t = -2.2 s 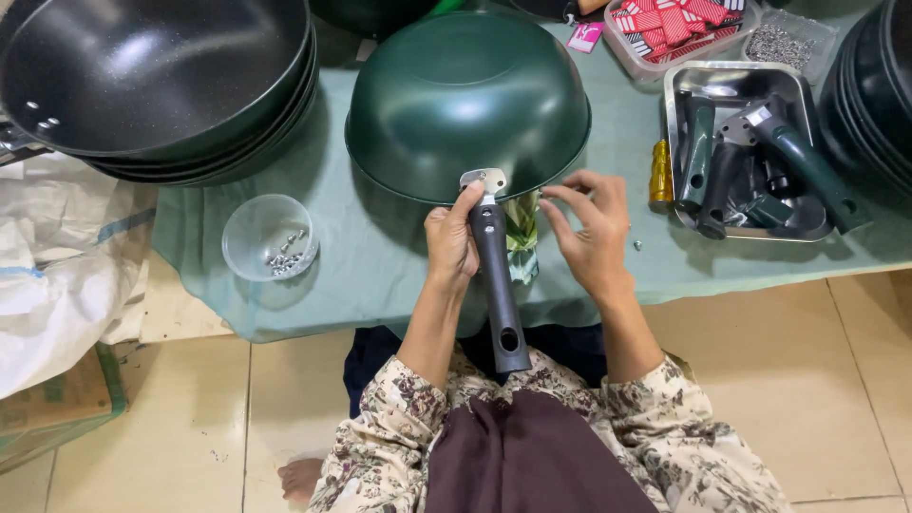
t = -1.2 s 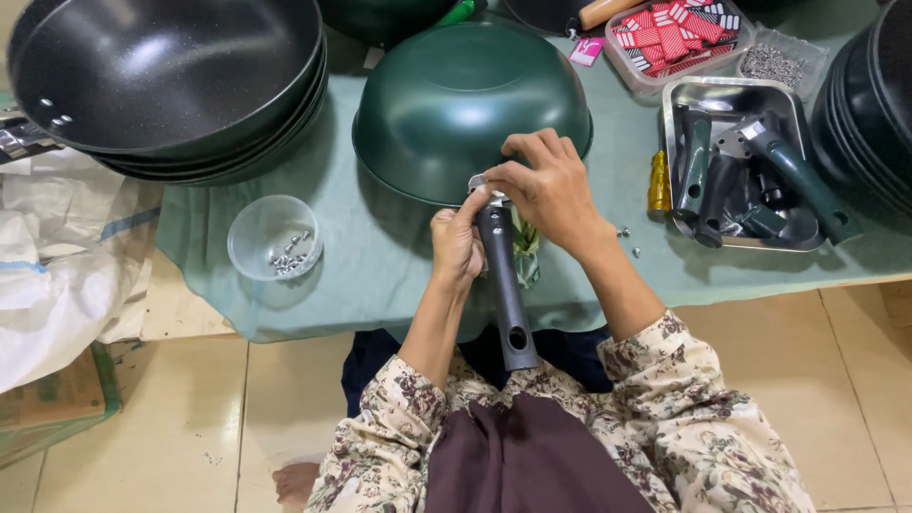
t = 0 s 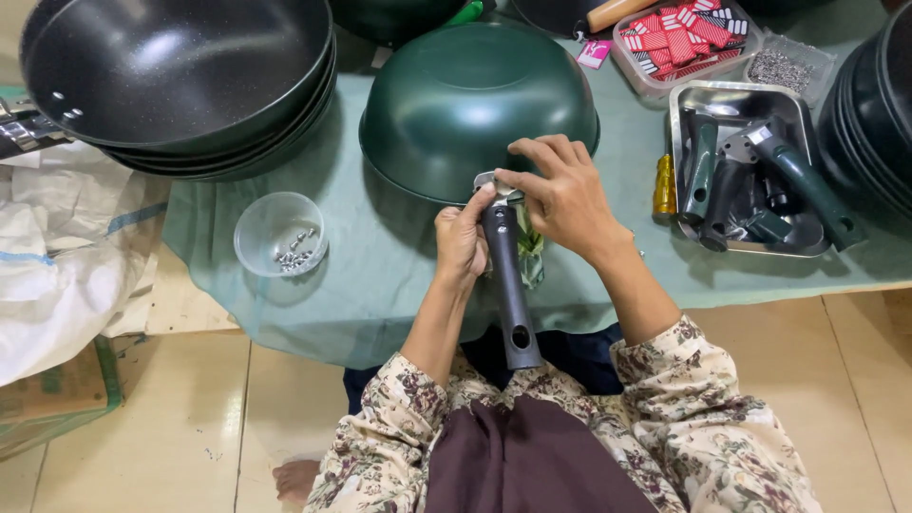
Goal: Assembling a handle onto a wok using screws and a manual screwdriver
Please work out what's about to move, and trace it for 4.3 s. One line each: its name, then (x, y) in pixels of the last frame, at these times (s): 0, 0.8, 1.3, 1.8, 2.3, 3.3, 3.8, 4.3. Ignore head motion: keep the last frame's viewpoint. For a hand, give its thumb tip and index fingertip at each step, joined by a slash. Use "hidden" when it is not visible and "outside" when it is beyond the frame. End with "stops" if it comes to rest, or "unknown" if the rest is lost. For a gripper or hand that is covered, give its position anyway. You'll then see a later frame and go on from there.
right hand: (532, 176)/(501, 182) (530, 177)/(514, 190) (493, 173)/(500, 179) (496, 175)/(496, 175) (632, 228)/(632, 222) (505, 193)/(517, 175) (510, 194)/(515, 172) (537, 222)/(544, 180)

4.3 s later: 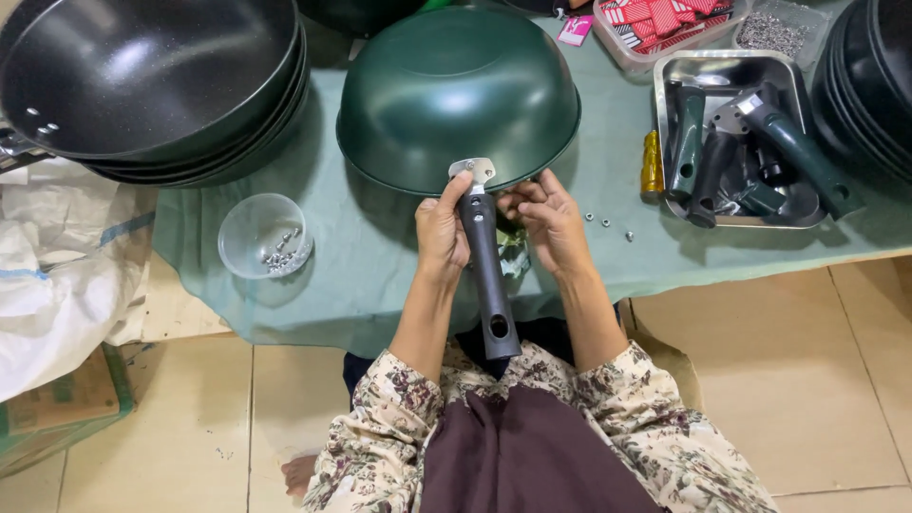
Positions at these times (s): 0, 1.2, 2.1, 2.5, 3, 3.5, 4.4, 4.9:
small steel nut: (606, 222) (500, 187) (486, 176) (486, 173) (488, 175) (489, 176) (486, 176) hidden
left hand: (471, 176)/(466, 196) (471, 178)/(469, 195) (474, 178)/(472, 196) (475, 178)/(473, 193) (475, 179)/(472, 196) (474, 181)/(472, 197) (474, 180)/(472, 196) (465, 194)/(459, 207)
right hand: (519, 209)/(524, 166) (501, 183)/(506, 171) (489, 183)/(492, 165) (516, 184)/(494, 174) (532, 190)/(496, 174) (522, 184)/(498, 187) (489, 179)/(498, 179) (530, 185)/(533, 176)

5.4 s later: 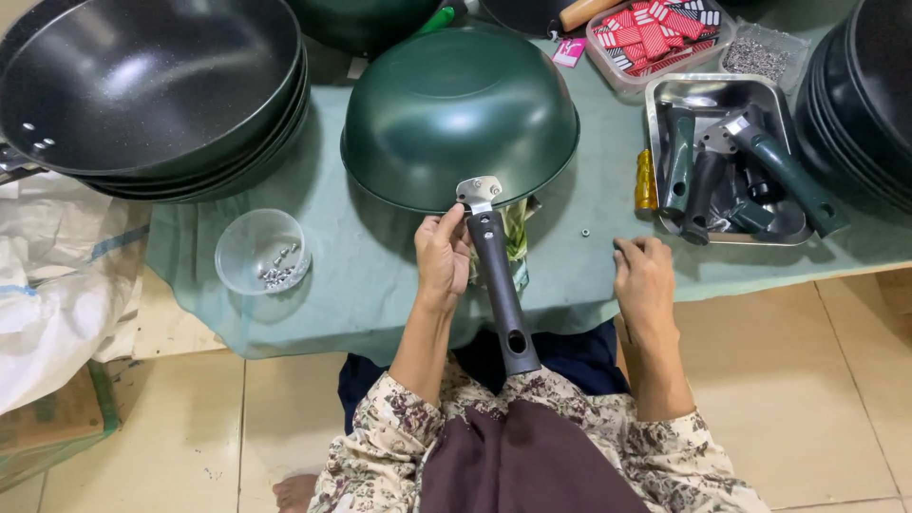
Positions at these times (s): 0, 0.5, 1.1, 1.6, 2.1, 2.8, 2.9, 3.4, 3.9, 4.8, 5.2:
small steel nut: (586, 232) (586, 232) (586, 232) (586, 232) (586, 232) (586, 232) (586, 232) (586, 232) (585, 235) (506, 212) (458, 198)
small steel screw: (617, 248) (598, 245) hidden hidden hidden hidden hidden hidden hidden hidden hidden
right hand: (621, 251)/(618, 242) (599, 250)/(602, 240) (482, 197)/(483, 180) (469, 190)/(470, 168) (476, 201)/(476, 177) (479, 223)/(477, 194) (481, 225)/(478, 196) (592, 241)/(589, 224) (584, 235)/(590, 229) (448, 200)/(461, 200) (453, 203)/(466, 190)

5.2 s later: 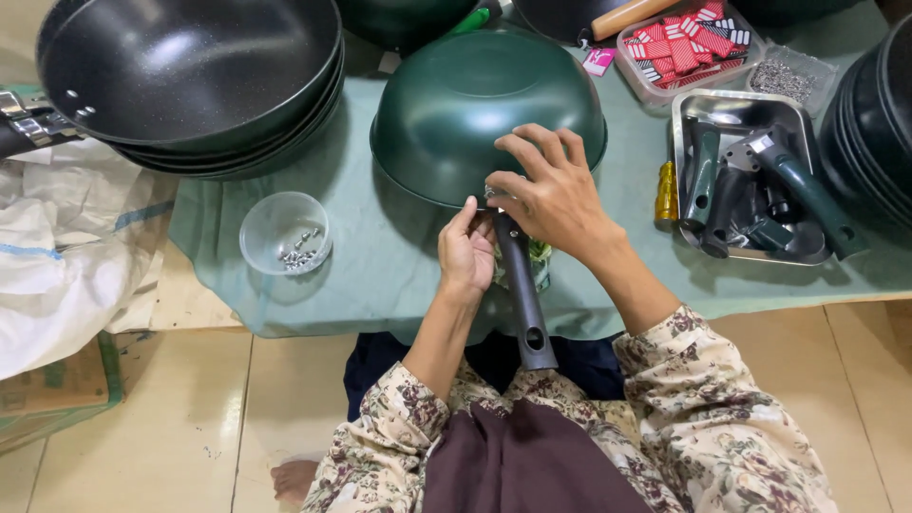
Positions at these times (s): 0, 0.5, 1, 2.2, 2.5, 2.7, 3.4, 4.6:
green wok with black interior: (489, 118) (487, 120) (487, 121) (487, 133) (487, 143) (488, 138) (487, 135) (534, 110)
dark wok handle with metal bracket: (520, 281) (519, 281) (519, 281) (508, 296) (506, 307) (505, 304) (490, 300) (252, 147)
green patterned cloth: (539, 262) (539, 262) (539, 262) (539, 262) (539, 262) (539, 262) (529, 240) (619, 241)
left hand: (475, 199)/(483, 207) (473, 199)/(482, 205) (473, 201)/(482, 208) (470, 218)/(474, 228) (451, 241)/(453, 242) (442, 243)/(417, 200) (417, 202)/(429, 155) (414, 181)/(396, 149)
right hand: (486, 194)/(500, 182) (522, 183)/(513, 208) (522, 179)/(513, 204) (554, 209)/(551, 218) (551, 220)/(549, 224) (544, 224)/(547, 217) (525, 251)/(521, 230) (621, 161)/(671, 127)

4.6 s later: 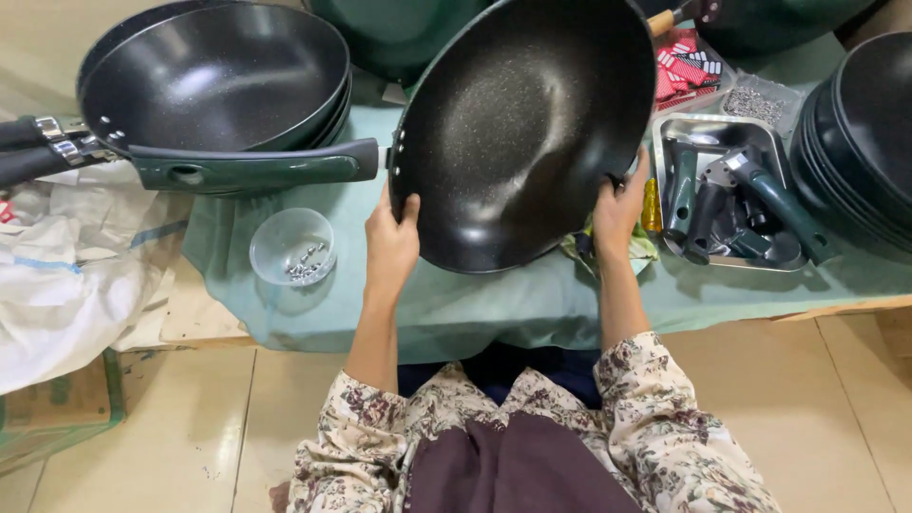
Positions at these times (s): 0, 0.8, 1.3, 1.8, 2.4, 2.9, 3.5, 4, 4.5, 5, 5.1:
green wok with black interior: (522, 131) (498, 162) stops
dark wok handle with metal bracket: (264, 167) (302, 176) (306, 192) stops
yellow-handled screwdriver: (651, 205) (651, 205) (651, 205) (651, 205) (651, 205) (651, 205) (648, 211) (677, 290) (699, 312) (506, 185) (495, 170)
green patterned cloth: (606, 251) (606, 251) (606, 251) (605, 243) (622, 231) (620, 213) (617, 214) (628, 244) (583, 234) stops
left hand: (412, 195)/(396, 167) (411, 200)/(414, 214) (407, 208)/(407, 222) (397, 237)/(455, 265) (616, 251)/(629, 232) (615, 238)/(626, 232) (614, 239)/(625, 231) (617, 241)/(627, 231) (590, 246)/(609, 232) (418, 200)/(420, 179) (384, 209)/(389, 192)
right hand: (606, 179)/(650, 147) (614, 171)/(620, 148) (611, 159)/(615, 138) (627, 212)/(630, 197) (641, 254)/(641, 238) (619, 231)/(646, 214) (629, 235)/(632, 224) (689, 320)/(703, 306) (740, 347)/(748, 327) (547, 188)/(545, 172) (534, 168)/(530, 154)

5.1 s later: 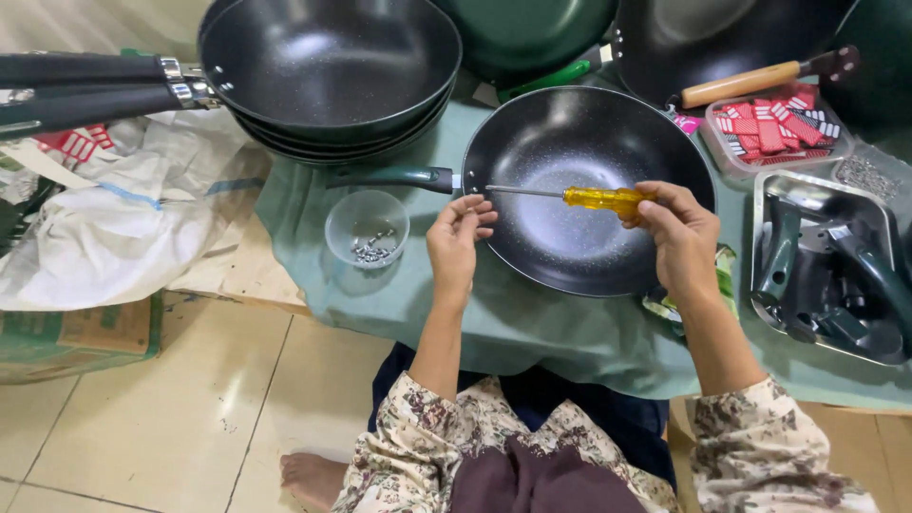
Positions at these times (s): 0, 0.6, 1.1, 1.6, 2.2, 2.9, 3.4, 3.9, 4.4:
yellow-handled screwdriver: (601, 200) (573, 160) stops
left hand: (472, 215)/(480, 198) (460, 188)/(462, 179) (464, 184)/(462, 184) stops
right hand: (642, 205)/(640, 190) (609, 162)/(606, 144) (610, 161)/(607, 145) (612, 161)/(609, 145) (611, 160)/(607, 145) (604, 150)/(601, 139) stops

